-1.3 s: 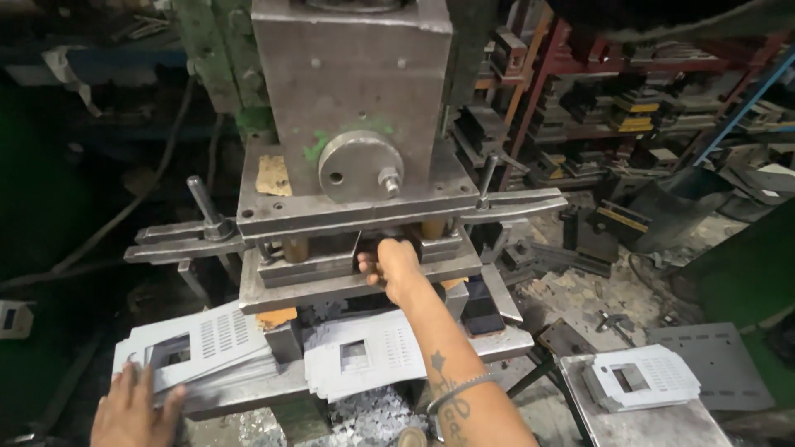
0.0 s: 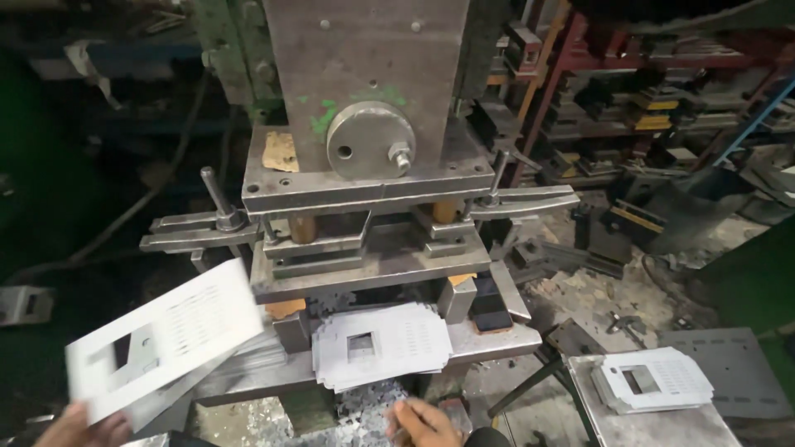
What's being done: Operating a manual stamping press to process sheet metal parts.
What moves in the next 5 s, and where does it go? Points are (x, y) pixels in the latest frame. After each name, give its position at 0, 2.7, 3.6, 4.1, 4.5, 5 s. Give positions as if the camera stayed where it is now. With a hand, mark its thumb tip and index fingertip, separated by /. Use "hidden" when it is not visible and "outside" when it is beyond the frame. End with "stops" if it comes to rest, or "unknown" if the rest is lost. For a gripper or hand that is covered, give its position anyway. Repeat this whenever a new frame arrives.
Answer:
slotted sheet metal plate: (165, 339) (381, 339) stops
slotted sheet metal plate: hidden (227, 353) (391, 224) stops
left hand: (110, 381)/(134, 381) (181, 394)/(193, 378) (251, 354)/(250, 347) (233, 386)/(191, 344) (229, 387)/(189, 344) (201, 376)/(189, 349)
right hand: (400, 404)/(390, 416) (412, 370)/(406, 388) (396, 241)/(387, 238) (393, 246)/(388, 241) (392, 243)/(390, 236) (395, 234)/(391, 234)

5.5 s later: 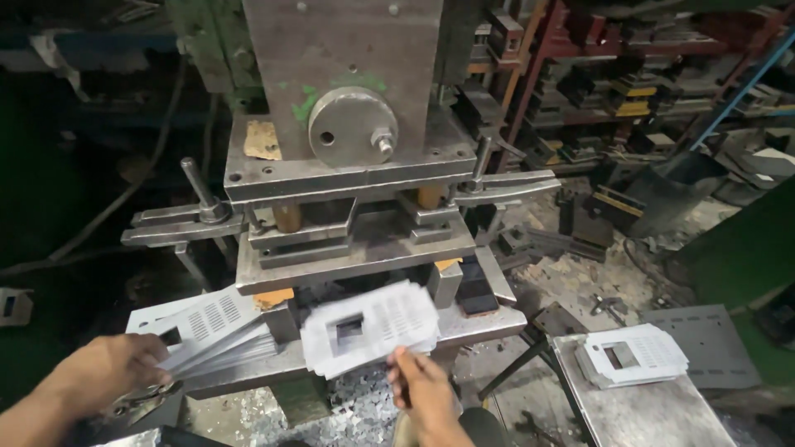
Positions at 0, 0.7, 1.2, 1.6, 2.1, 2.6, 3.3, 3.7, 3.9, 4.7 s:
slotted sheet metal plate: (370, 325) (353, 335) (353, 335) (353, 335) (353, 335) (353, 335) (353, 335) hidden hidden hidden
slotted sheet metal plate: (189, 330) (232, 395) (368, 296) (367, 216) (377, 220) (380, 219) (378, 222) (374, 308) (365, 327) (365, 327)
slotted sheet metal plate: hidden (190, 338) (190, 338) (190, 338) (190, 338) (190, 338) (190, 338) (190, 338) (185, 329) (313, 387)
left hand: (165, 380)/(158, 361) outside (222, 370)/(199, 338) (209, 377)/(191, 333) (213, 372)/(191, 339) (213, 368)/(192, 334) (211, 370)/(193, 335) (171, 371)/(185, 328) (168, 368)/(182, 333) (284, 432)/(289, 403)

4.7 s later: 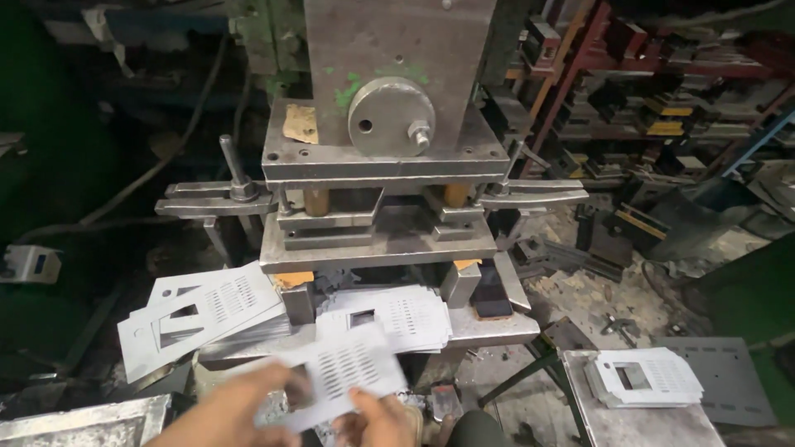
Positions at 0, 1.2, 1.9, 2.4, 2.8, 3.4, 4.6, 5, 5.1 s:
slotted sheet metal plate: (320, 381) (397, 217) (395, 216) (396, 219) (394, 219) (380, 331) stops
slotted sheet metal plate: (199, 319) (199, 319) (199, 319) (199, 319) (199, 319) (174, 346) (386, 219) (399, 213) (398, 215)
left hand: (289, 424)/(295, 394) (255, 393)/(223, 315) (258, 390)/(223, 315) (253, 374)/(224, 314) (220, 369)/(217, 317) (161, 382)/(185, 336) (248, 368)/(226, 312) stops
right hand: (363, 409)/(357, 401) (400, 232)/(390, 227) (397, 234)/(389, 233) (399, 233)/(387, 229) (398, 228)/(388, 224) (415, 359)/(405, 377) (406, 259)/(393, 265) (395, 229)/(384, 235) (399, 228)/(389, 228)

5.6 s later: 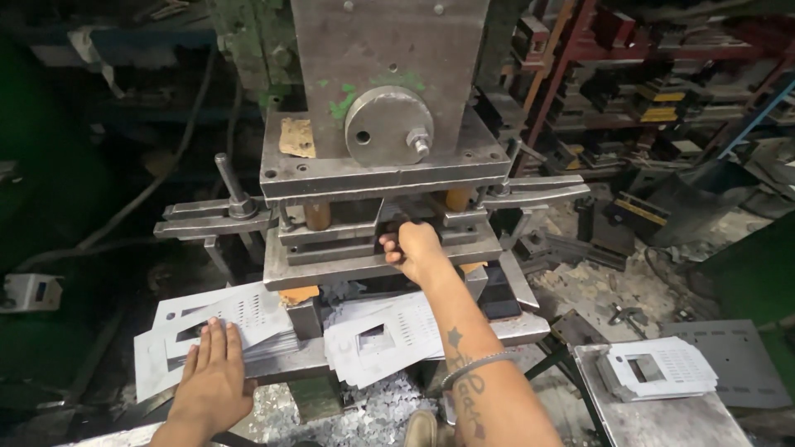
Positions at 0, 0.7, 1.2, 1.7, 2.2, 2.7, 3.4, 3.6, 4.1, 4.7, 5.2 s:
slotted sheet metal plate: (400, 215) (398, 219) (399, 270) (406, 334) (406, 334) (406, 334) (406, 334) (406, 334) (406, 334) (406, 334) hidden
slotted sheet metal plate: (211, 335) (211, 335) (211, 335) (195, 325) (389, 303) (402, 215) (401, 213) (401, 210) (401, 218) (400, 309) (393, 326)
left hand: (249, 386)/(224, 325) (256, 388)/(222, 324) (224, 365)/(217, 332) (189, 366)/(197, 329) (286, 381)/(267, 313) (249, 393)/(221, 315) (247, 398)/(218, 317) (247, 394)/(218, 316) (244, 380)/(221, 313) (202, 363)/(207, 327) (193, 359)/(195, 337)
right hand: (398, 230)/(389, 229) (399, 233)/(387, 226) (422, 289)/(419, 295) (387, 373)/(374, 376) (431, 314)/(424, 301) (411, 240)/(399, 245) (400, 226)/(389, 226) (401, 226)/(391, 227) (400, 224)/(389, 225) (434, 328)/(426, 342) (420, 391)/(415, 409)

